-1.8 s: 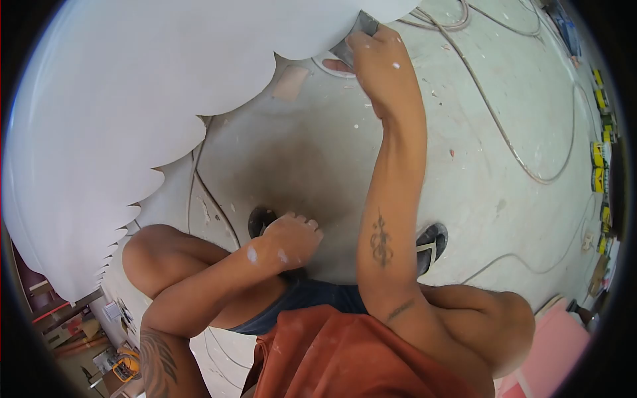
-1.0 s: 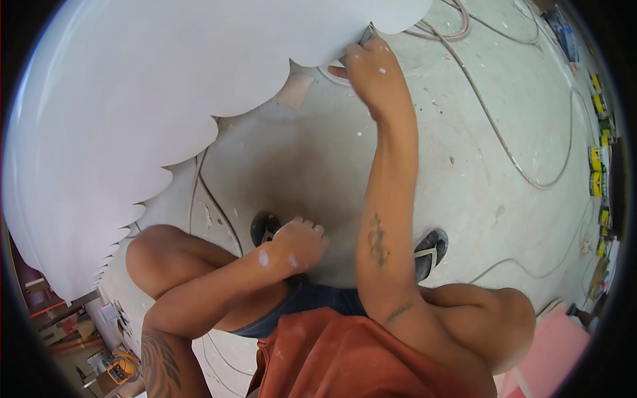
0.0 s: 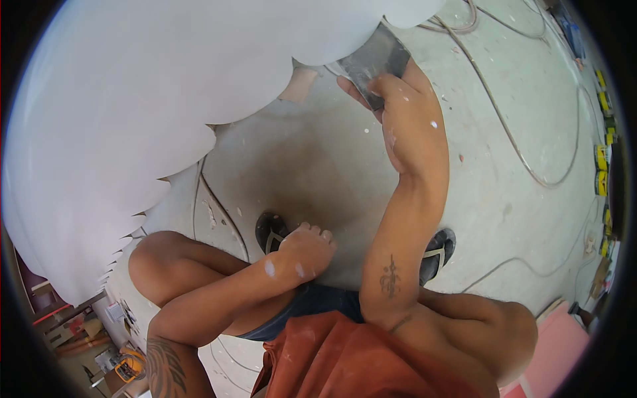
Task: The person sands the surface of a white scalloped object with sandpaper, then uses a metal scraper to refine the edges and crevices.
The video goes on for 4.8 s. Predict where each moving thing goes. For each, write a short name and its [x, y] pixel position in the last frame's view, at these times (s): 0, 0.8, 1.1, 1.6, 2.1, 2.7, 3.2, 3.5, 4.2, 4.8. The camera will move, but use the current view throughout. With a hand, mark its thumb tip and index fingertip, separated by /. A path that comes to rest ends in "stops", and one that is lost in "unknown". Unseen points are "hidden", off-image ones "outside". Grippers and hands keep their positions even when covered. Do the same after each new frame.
folded gray sandpaper sheet: [374, 62] [348, 68] [352, 64] [354, 60] [359, 71] [336, 76] [325, 71] [323, 70] [351, 65] [375, 45]
right hand: [363, 67]/[368, 36] [338, 80]/[334, 58] [348, 64]/[343, 49] [386, 39]/[361, 19] [405, 58]/[371, 31] [374, 64]/[325, 41] [355, 64]/[313, 44] [363, 43]/[327, 21] [356, 62]/[340, 50] [379, 57]/[370, 31]

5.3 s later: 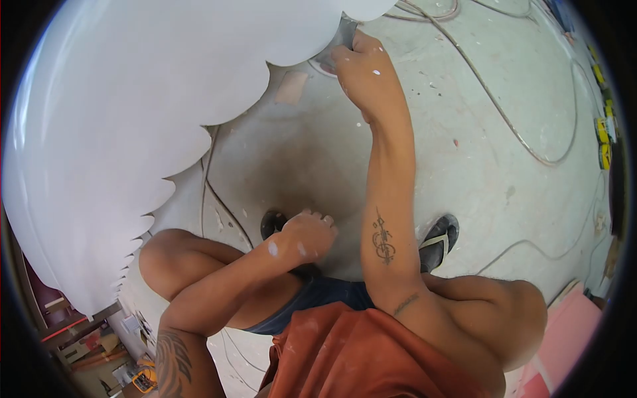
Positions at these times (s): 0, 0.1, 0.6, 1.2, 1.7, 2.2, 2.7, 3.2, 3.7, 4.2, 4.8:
folded gray sandpaper sheet: [338, 42] [335, 51] [319, 74] [297, 76] [299, 79] [292, 74] [307, 77] [304, 74] [306, 73] [299, 70] [321, 69]
left hand: [317, 242]/[323, 235] [316, 242]/[324, 234] [323, 243]/[328, 235] [329, 242]/[334, 233] [331, 242]/[339, 232] [329, 242]/[332, 234] [329, 241]/[332, 233] [326, 242]/[331, 233] [325, 239]/[331, 231] [321, 243]/[326, 235] [324, 234]/[328, 227]
right hand: [341, 54]/[335, 51] [341, 60]/[335, 52] [335, 66]/[324, 55] [293, 82]/[283, 83] [297, 81]/[283, 84] [308, 74]/[279, 67] [321, 68]/[293, 59] [316, 75]/[297, 60] [314, 71]/[300, 58] [320, 58]/[294, 57] [329, 75]/[318, 61]

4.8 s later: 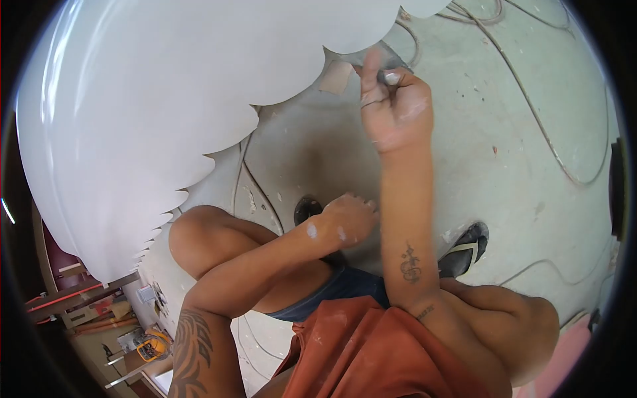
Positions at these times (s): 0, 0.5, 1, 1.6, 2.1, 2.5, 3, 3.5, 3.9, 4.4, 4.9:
folded gray sandpaper sheet: [377, 61] [367, 66] [380, 66] [377, 59] [431, 52] [454, 51] [491, 36] [495, 61] [498, 61] [444, 49] [327, 78]
left hand: [360, 227]/[365, 220] [359, 233]/[365, 228] [355, 230]/[361, 222] [358, 227]/[358, 221] [360, 62]/[373, 50] [376, 30]/[392, 23] [358, 7]/[396, 1] [326, 89]/[356, 64] [371, 39]/[415, 17] [297, 125]/[320, 89] [287, 229]/[293, 216]
right hand: [386, 68]/[374, 53] [370, 62]/[367, 54] [384, 54]/[380, 51] [388, 42]/[365, 39] [447, 45]/[441, 53] [470, 42]/[462, 51] [514, 47]/[499, 39] [510, 59]/[501, 49] [513, 53]/[505, 44] [453, 54]/[441, 48] [320, 97]/[328, 63]

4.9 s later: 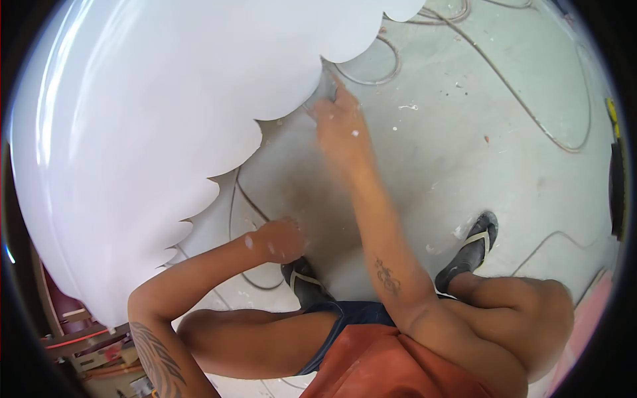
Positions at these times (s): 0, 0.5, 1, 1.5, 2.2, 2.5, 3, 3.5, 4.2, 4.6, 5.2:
folded gray sandpaper sheet: [323, 90] [320, 91] [316, 102] [310, 109] [294, 122] [297, 117] [303, 119] [318, 114] [302, 117] [303, 122] [292, 120]
left hand: [298, 252]/[302, 239] [305, 243]/[303, 238] [327, 234]/[328, 230] [343, 223]/[347, 222] [366, 226]/[375, 228] [363, 224]/[370, 224] [329, 210]/[331, 210] [257, 249]/[265, 243] [276, 264]/[289, 250] stops
right hand: [320, 108]/[322, 76] [329, 98]/[326, 73] [321, 106]/[324, 102] [304, 118]/[312, 106] [287, 120]/[288, 110] [290, 119]/[289, 112] [310, 102]/[296, 93] [340, 96]/[317, 80] [339, 113]/[314, 92] [327, 104]/[308, 85] [317, 100]/[295, 79]

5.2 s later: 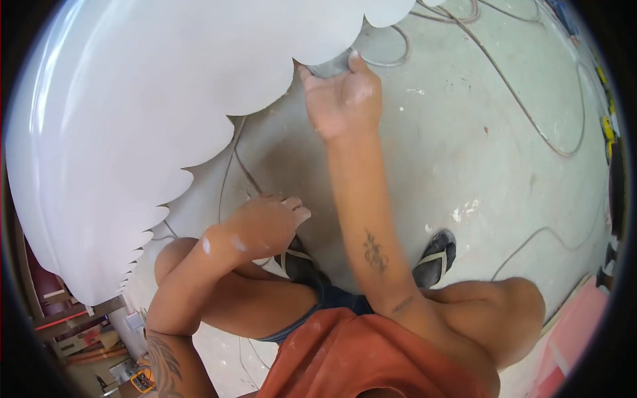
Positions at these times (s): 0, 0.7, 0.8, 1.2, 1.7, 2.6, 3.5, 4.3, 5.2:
folded gray sandpaper sheet: [329, 66] [360, 60] [349, 59] [363, 59] [346, 48] [327, 95] [349, 63] [344, 73] [350, 51]
left hand: [287, 228]/[299, 215] [288, 231]/[300, 224] [288, 232]/[301, 225] [285, 233]/[296, 228] [282, 238]/[296, 229] [291, 235]/[302, 221] [283, 238]/[298, 224] stops
right hand: [362, 47]/[336, 31] [359, 65]/[360, 46] [353, 69]/[358, 45] [370, 72]/[369, 49] [334, 67]/[362, 41] [334, 109]/[328, 100] [331, 69]/[333, 58] [327, 79]/[333, 74] [336, 67]/[344, 40]

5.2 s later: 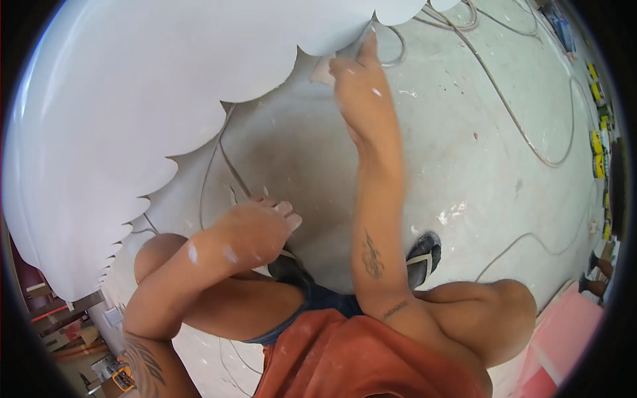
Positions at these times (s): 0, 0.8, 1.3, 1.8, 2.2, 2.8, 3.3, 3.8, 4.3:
folded gray sandpaper sheet: [355, 45] [365, 36] [367, 36] [374, 40] [380, 42] [380, 41] [354, 47] [348, 56] [331, 70]
right hand: [341, 59]/[349, 34] [364, 52]/[366, 34] [376, 42]/[373, 41] [388, 49]/[376, 54] [387, 46]/[377, 41] [384, 44]/[375, 40] [347, 63]/[369, 33] [337, 61]/[337, 35] [337, 53]/[311, 40]

